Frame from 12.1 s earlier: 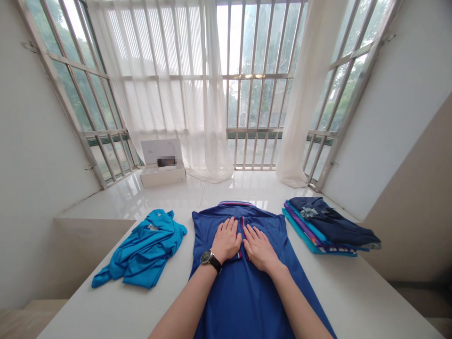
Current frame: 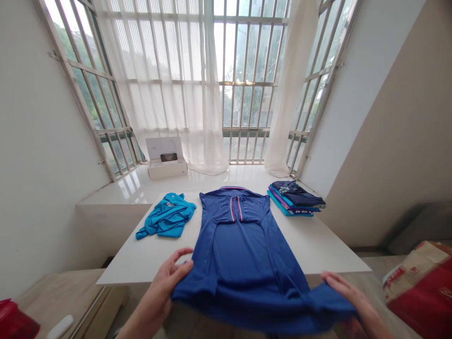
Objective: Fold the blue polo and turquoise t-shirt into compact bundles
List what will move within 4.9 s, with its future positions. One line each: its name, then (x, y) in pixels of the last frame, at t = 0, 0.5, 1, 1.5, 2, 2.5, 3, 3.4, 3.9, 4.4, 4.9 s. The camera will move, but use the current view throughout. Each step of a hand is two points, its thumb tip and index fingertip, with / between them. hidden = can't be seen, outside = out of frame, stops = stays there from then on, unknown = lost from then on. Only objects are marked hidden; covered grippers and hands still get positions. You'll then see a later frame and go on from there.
blue polo shirt: (240, 247) (239, 239) (239, 236) stops
left hand: (192, 260)/(190, 251) (205, 232)/(205, 229) (212, 232)/(211, 230) (211, 230)/(207, 230) (210, 230)/(206, 229) (209, 232)/(206, 230) (211, 229)/(208, 229) (208, 232)/(209, 230) (207, 236)/(210, 237) (207, 234)/(208, 233) (209, 226)/(208, 228)

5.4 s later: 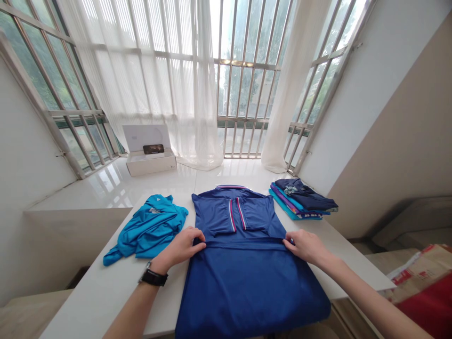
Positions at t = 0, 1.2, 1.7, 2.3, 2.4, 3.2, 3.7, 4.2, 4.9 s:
left hand: (206, 244)/(205, 245) (204, 245)/(203, 244) (202, 242)/(202, 242) (206, 244)/(205, 245) (206, 238)/(205, 240) (220, 245)/(219, 227) (221, 242)/(217, 223) (219, 240)/(218, 223) (227, 252)/(221, 229)
right hand: (286, 241)/(289, 247) (288, 240)/(290, 245) (286, 239)/(291, 243) (284, 244)/(285, 247) (286, 238)/(287, 242) (262, 247)/(262, 230) (258, 242)/(260, 226) (268, 251)/(267, 232) (269, 247)/(272, 229)

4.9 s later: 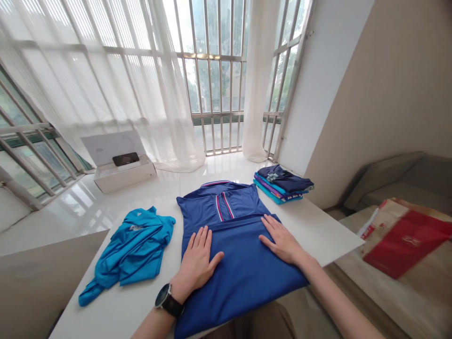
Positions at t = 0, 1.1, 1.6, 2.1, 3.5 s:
left hand: (221, 253)/(212, 231) (219, 257)/(216, 230) (214, 258)/(210, 234) (216, 255)/(208, 234) (220, 265)/(211, 239)
right hand: (260, 237)/(261, 219) (260, 236)/(262, 219) (262, 241)/(260, 222) (260, 244)/(258, 223) (263, 249)/(260, 226)

